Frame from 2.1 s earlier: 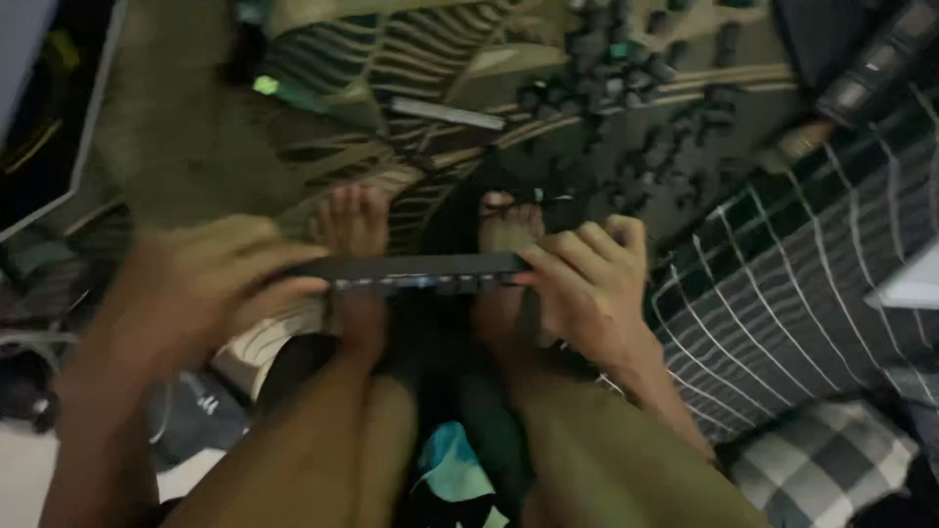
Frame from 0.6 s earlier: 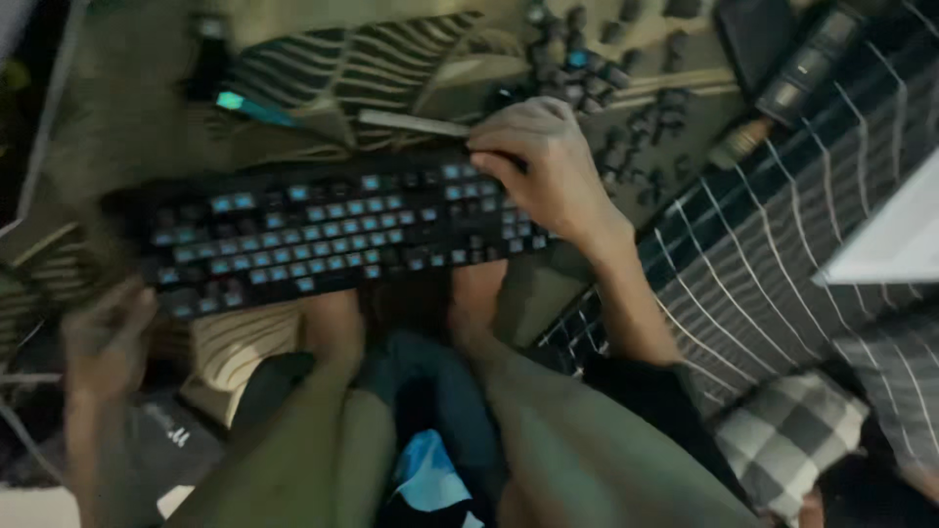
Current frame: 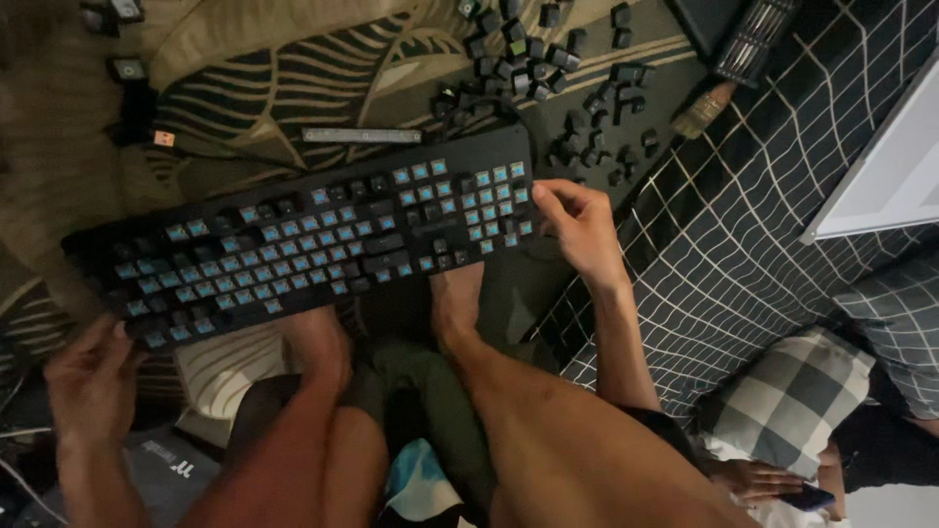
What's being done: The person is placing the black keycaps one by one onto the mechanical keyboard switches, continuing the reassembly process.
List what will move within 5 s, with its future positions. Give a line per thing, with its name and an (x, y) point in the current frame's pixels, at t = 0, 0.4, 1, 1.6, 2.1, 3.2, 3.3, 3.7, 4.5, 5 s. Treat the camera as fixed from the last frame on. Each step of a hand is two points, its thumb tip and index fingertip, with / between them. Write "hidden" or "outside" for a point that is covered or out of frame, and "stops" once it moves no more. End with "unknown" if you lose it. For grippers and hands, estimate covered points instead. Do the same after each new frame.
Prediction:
black mechanical keyboard: (311, 243) (309, 246) (305, 266) (307, 291) (318, 250) (305, 244) (306, 244) (292, 246) (320, 236) (320, 236)
left hand: (126, 328)/(128, 315) (121, 331)/(111, 312) (70, 331)/(61, 303) (104, 365)/(70, 336) (268, 237)/(246, 214) (253, 212)/(232, 187) (256, 218)/(234, 188) (259, 191)/(255, 174) (476, 249)/(480, 240) (470, 203)/(478, 205)
right hand: (537, 190)/(524, 192) (529, 143)/(517, 151) (563, 168)/(551, 160) (526, 216)/(544, 192) (491, 175)/(517, 141) unknown

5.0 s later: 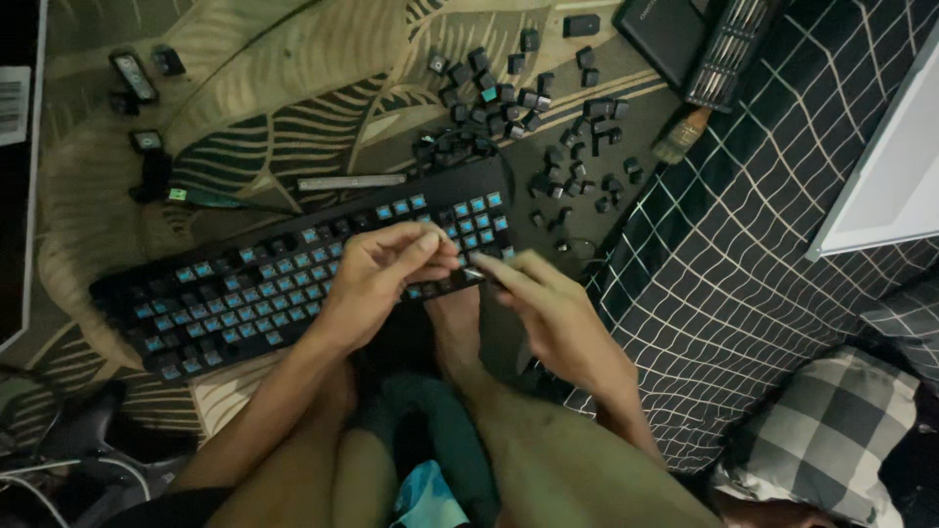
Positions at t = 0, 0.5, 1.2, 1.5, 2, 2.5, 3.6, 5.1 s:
black precision screwdriver: (487, 273) (475, 260) (473, 259) (474, 258) (480, 268) (501, 271) (510, 274) (541, 172)
left hand: (437, 237)/(448, 239) (435, 238)/(448, 238) (434, 239)/(445, 235) (436, 238)/(447, 233) (453, 248)/(461, 241) (450, 256)/(460, 247) (451, 269)/(461, 258) (420, 250)/(436, 236)
right hand: (500, 291)/(476, 247) (496, 275)/(478, 254) (491, 275)/(473, 257) (489, 275)/(473, 253) (495, 281)/(483, 265) (513, 279)/(512, 269) (543, 279)/(523, 277) (543, 171)/(544, 169)

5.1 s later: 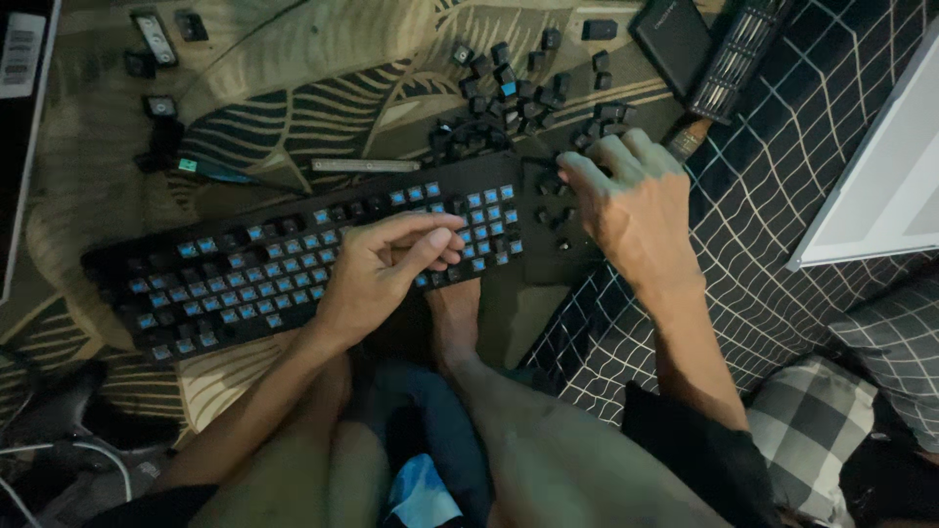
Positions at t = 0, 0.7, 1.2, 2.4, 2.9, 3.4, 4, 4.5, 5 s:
black precision screwdriver: (565, 166) (558, 168) (559, 176) (557, 192) (551, 195) (550, 168) (529, 155) hidden hidden
left hand: (446, 234)/(461, 222) (479, 180)/(486, 156) (501, 178)/(503, 162) (496, 178)/(499, 177) (499, 188)/(493, 181) (477, 180)/(478, 157) (475, 177)/(480, 155) (530, 168)/(532, 166) (514, 178)/(521, 155)
right hand: (567, 165)/(568, 164) (579, 167)/(574, 173) (584, 179)/(576, 187) (590, 194)/(574, 200) (563, 196)/(565, 202) (565, 171)/(564, 168) (542, 156)/(546, 165) (552, 161)/(537, 146) (538, 160)/(530, 139)

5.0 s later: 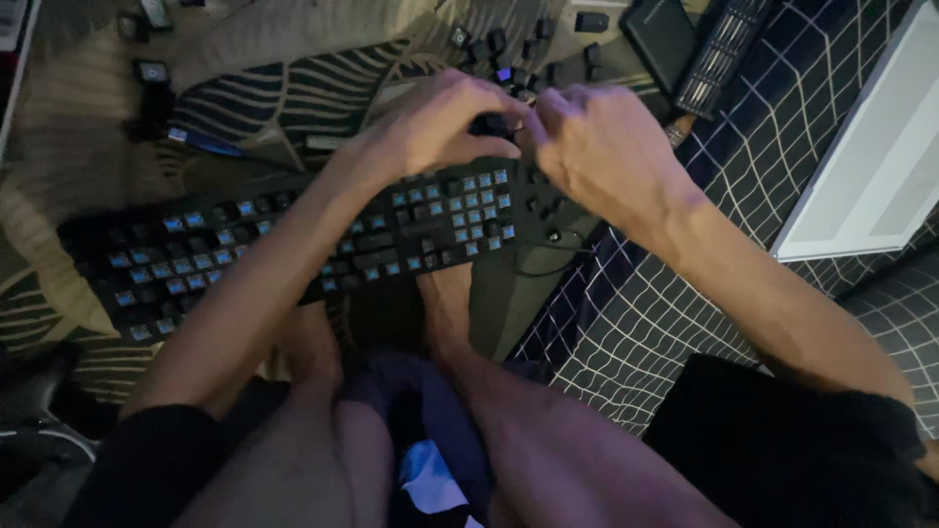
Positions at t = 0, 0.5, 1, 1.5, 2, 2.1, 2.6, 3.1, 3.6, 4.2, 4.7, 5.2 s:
black mechanical keyboard: (292, 239) (292, 239) (292, 239) (292, 239) (292, 239) (292, 239) (292, 239) (297, 231) (290, 240) (289, 269) (292, 288) (292, 293)
black precision screwdriver: hidden hidden hidden hidden hidden hidden (574, 97) (380, 206) (482, 64) (616, 203) (629, 229) (620, 242)
long spacebar keycap: (340, 144) (340, 144) (340, 144) (340, 144) (340, 144) (340, 144) (340, 144) (369, 236) (425, 69) (431, 57) stops
left hand: (515, 151)/(521, 129) (460, 141)/(462, 103) (460, 146)/(461, 102) (461, 149)/(459, 88) (352, 136)/(338, 137) (355, 142)/(343, 138) (374, 162)/(356, 146) (346, 148)/(341, 147) (376, 171)/(363, 169) (406, 245)/(394, 221) (427, 271)/(407, 253) (468, 275)/(441, 241)
right hand: (540, 130)/(533, 110) (558, 142)/(536, 121) (558, 130)/(551, 144) (543, 130)/(554, 144) (525, 133)/(545, 159) (527, 131)/(551, 167) (559, 127)/(584, 135) (392, 194)/(400, 187) (472, 67)/(485, 72) (554, 237)/(605, 230) (552, 246)/(614, 250) (539, 257)/(602, 262)

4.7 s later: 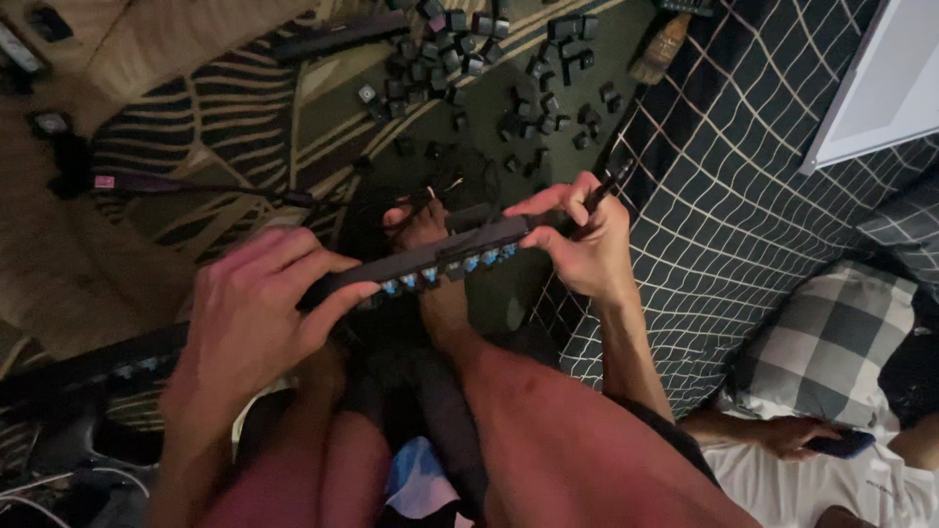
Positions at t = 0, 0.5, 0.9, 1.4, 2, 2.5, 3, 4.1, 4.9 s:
black mechanical keyboard: (264, 315) (263, 321) (256, 322) (228, 305) (237, 323) (240, 320) (238, 325) (236, 344) (233, 335)
black precision screwdriver: (602, 191) (587, 213) (561, 204) (610, 181) (526, 227) (519, 226) (517, 225) (510, 224) (514, 236)
left hand: (375, 288)/(352, 271) (423, 281)/(387, 249) (445, 279)/(418, 218) (425, 202)/(414, 160) (450, 201)/(434, 167) (454, 195)/(437, 166) (455, 190)/(433, 173) (453, 192)/(432, 173) (452, 188)/(425, 176)
right hand: (519, 225)/(586, 219) (501, 243)/(568, 240) (487, 222)/(522, 213) (566, 199)/(571, 205) (535, 239)/(530, 214) (529, 239)/(523, 215) (528, 242)/(526, 217) (522, 219)/(511, 215) (505, 242)/(513, 218)

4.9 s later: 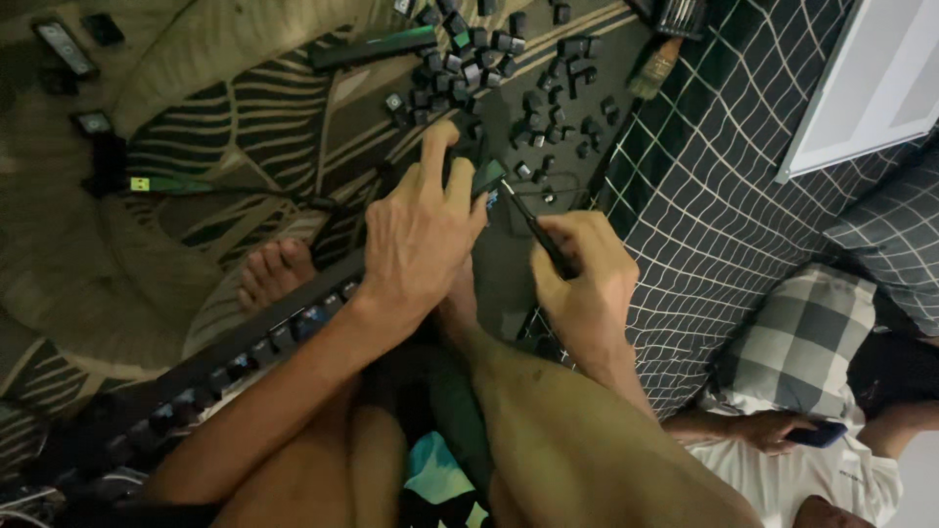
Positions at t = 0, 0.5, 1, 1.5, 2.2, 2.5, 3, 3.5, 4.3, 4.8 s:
black mechanical keyboard: (276, 330) (273, 338) (275, 336) (275, 331) (271, 325) (273, 340) (268, 328) (268, 334) (264, 343) (257, 370)
black precision screwdriver: (540, 233) (531, 219) (529, 220) (542, 229) (539, 225) (533, 220) (544, 231) (537, 228) (547, 223) (551, 162)
left hand: (483, 190)/(461, 178) (482, 189)/(455, 185) (483, 194)/(463, 179) (484, 188)/(461, 176) (489, 193)/(459, 187) (485, 196)/(461, 186) (487, 196)/(463, 186) (483, 190)/(454, 188) (485, 217)/(462, 197) (500, 297)/(479, 288)
right hand: (531, 240)/(540, 217) (536, 219)/(526, 220) (527, 226)/(528, 213) (539, 240)/(541, 216) (527, 229)/(536, 211) (531, 226)/(526, 214) (540, 239)/(541, 225) (538, 227)/(543, 212) (553, 239)/(547, 214) (347, 227)/(336, 151)

